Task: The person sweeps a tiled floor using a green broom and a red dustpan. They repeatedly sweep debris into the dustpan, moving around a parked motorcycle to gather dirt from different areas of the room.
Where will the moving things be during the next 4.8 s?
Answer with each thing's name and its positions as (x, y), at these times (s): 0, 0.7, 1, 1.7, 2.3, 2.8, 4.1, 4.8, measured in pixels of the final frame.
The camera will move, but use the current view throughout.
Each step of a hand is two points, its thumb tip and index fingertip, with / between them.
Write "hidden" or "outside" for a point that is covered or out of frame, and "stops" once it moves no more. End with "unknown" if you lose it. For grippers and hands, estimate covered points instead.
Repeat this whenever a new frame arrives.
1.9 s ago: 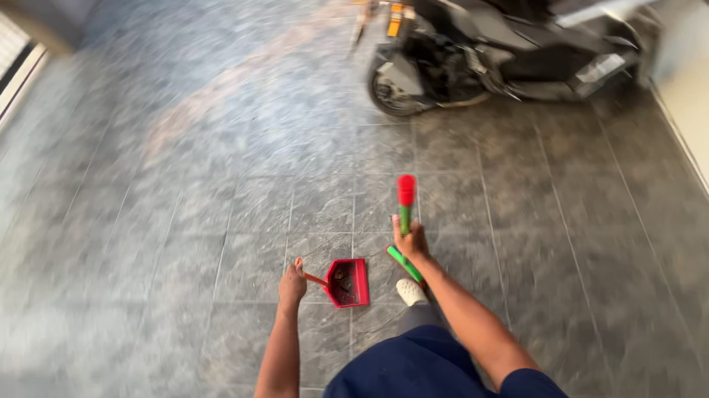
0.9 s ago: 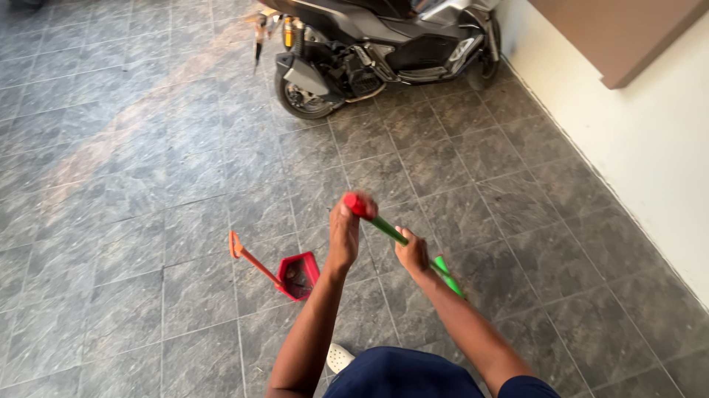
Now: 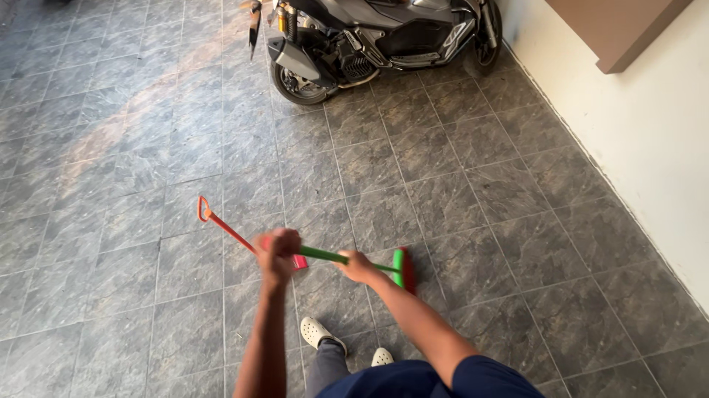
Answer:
green broom with red bristles: (337, 259) (479, 338) (381, 309) (443, 397) (315, 368) (475, 394) (451, 342) (337, 269)
left hand: (277, 233)/(278, 253) (394, 281)/(396, 299) (314, 277)/(320, 295) (373, 360)/(382, 376) (217, 361)/(235, 378) (405, 359)/(408, 373) (391, 295)/(392, 312) (250, 236)/(253, 256)
right hand: (333, 262)/(339, 263) (439, 319)/(454, 313) (378, 302)/(376, 287) (432, 383)/(449, 362) (319, 357)/(319, 348) (452, 381)/(472, 366) (435, 329)/(446, 324) (346, 274)/(340, 268)

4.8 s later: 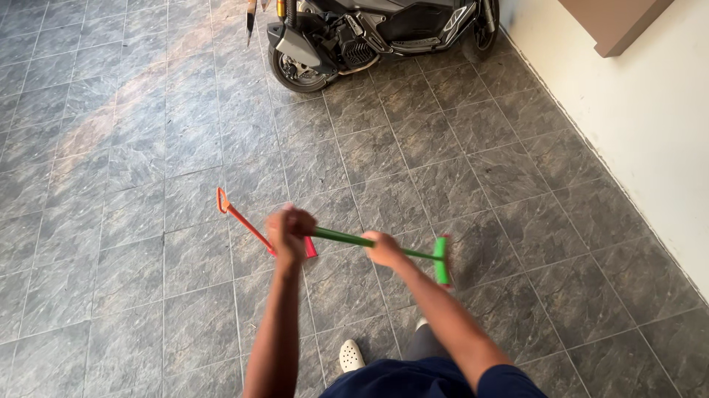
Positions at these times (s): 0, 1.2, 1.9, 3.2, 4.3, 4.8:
green broom with red bristles: (366, 242) (416, 204) (427, 203) (367, 153) (358, 144) (481, 162)
left hand: (288, 211)/(291, 231) (354, 163)/(362, 187) (377, 173)/(379, 194) (305, 100)/(306, 124) (293, 93)/(296, 117) (444, 138)/(438, 155)
right hand: (369, 249)/(362, 243) (404, 210)/(401, 208) (416, 208)/(408, 206) (365, 165)/(361, 164) (356, 161)/(356, 158) (471, 173)/(474, 170)

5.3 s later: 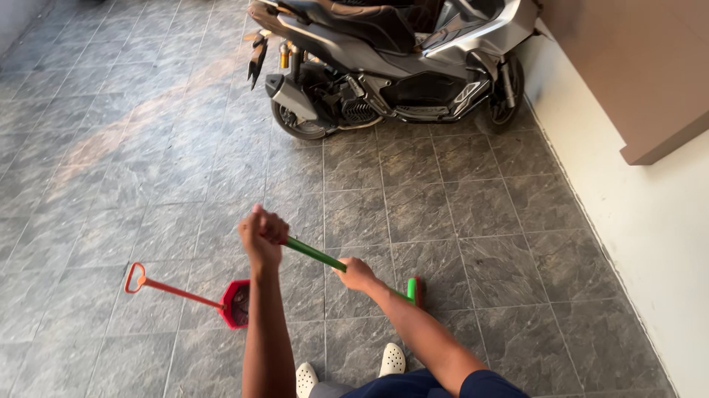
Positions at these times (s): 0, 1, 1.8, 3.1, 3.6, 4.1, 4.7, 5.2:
green broom with red bristles: (337, 264) (329, 275) (414, 339) outside outside outside outside outside
left hand: (257, 210)/(262, 236) (268, 257)/(272, 286) (347, 338)/(352, 360) outside outside outside outside outside
right hand: (336, 269)/(340, 272) (330, 276)/(327, 275) (405, 339)/(405, 325) outside outside outside outside outside

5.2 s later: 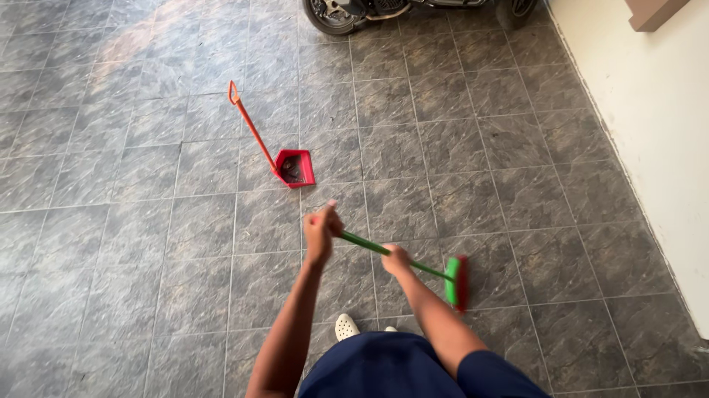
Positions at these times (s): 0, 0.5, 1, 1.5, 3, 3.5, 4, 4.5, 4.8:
green broom with red bristles: (384, 251) (408, 249) (372, 271) (255, 240) (357, 288) (235, 223) (248, 146) (308, 87) (302, 61)
left hand: (330, 204)/(329, 229) (338, 209)/(348, 229) (312, 235)/(313, 258) (139, 200)/(148, 226) (288, 271)/(290, 289) (145, 181)/(148, 206) (159, 78)/(165, 97) (234, 52)/(222, 50) (245, 71)/(225, 71)
right hand: (384, 250)/(380, 247) (401, 245)/(398, 244) (371, 269)/(374, 264) (272, 241)/(272, 231) (358, 281)/(363, 274) (249, 221)/(248, 218) (262, 153)/(269, 159) (297, 87)/(306, 99) (292, 63)/(300, 74)

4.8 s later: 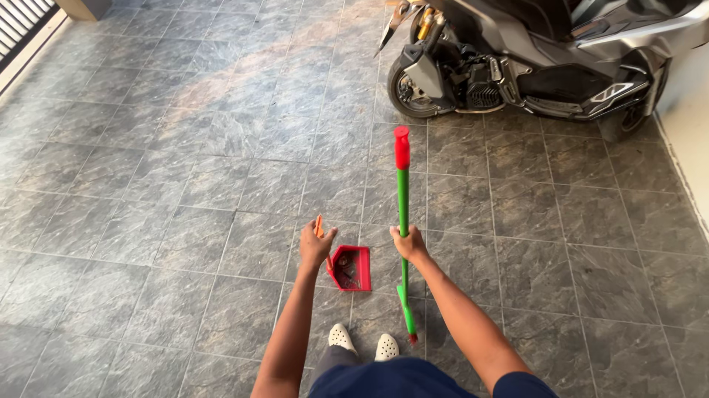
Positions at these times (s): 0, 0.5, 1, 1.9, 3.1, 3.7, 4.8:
green broom with red bristles: (404, 227) (402, 205) (382, 207) (300, 215) (298, 244) (384, 187) (392, 174)
red dustpan with long orange handle: (348, 269) (348, 267) (344, 269) (279, 320) (295, 326) stops
left hand: (336, 228)/(312, 220) (332, 224)/(318, 228) (306, 230)/(306, 242) (227, 301)/(235, 311) (151, 235)/(191, 219) (332, 190)/(343, 202) (367, 195)/(388, 199)
right hand: (392, 228)/(399, 241) (387, 202)/(393, 215) (367, 206)/(376, 219) (285, 220)/(299, 229) (298, 242)/(304, 245) (377, 195)/(382, 192) (380, 191)/(379, 190)

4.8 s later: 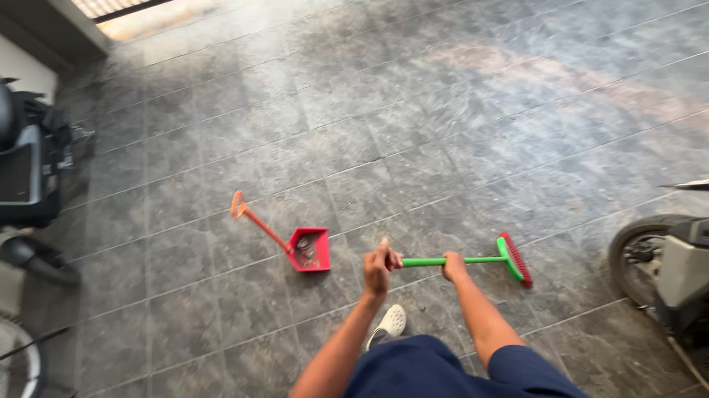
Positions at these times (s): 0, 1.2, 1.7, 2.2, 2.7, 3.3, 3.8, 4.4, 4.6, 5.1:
green broom with red bristles: (443, 261) (495, 220) (466, 212) (495, 203) (523, 227) (461, 248) (555, 203) (435, 212) (461, 202) (501, 203)
left hand: (377, 240)/(385, 264) (425, 219)/(435, 240) (403, 187)/(415, 200) (448, 190)/(450, 210) (474, 220)/(483, 237) (420, 245)/(422, 266) (510, 179)/(524, 196) (395, 191)/(405, 212) (403, 197)/(415, 214) (454, 206)/(469, 219)
right hand: (437, 261)/(438, 259) (478, 221)/(475, 211) (449, 219)/(441, 209) (476, 214)/(468, 207) (507, 233)/(504, 227) (442, 254)/(450, 255) (529, 207)/(533, 210) (420, 228)/(421, 229) (443, 215)/(445, 217) (489, 210)/(481, 209)

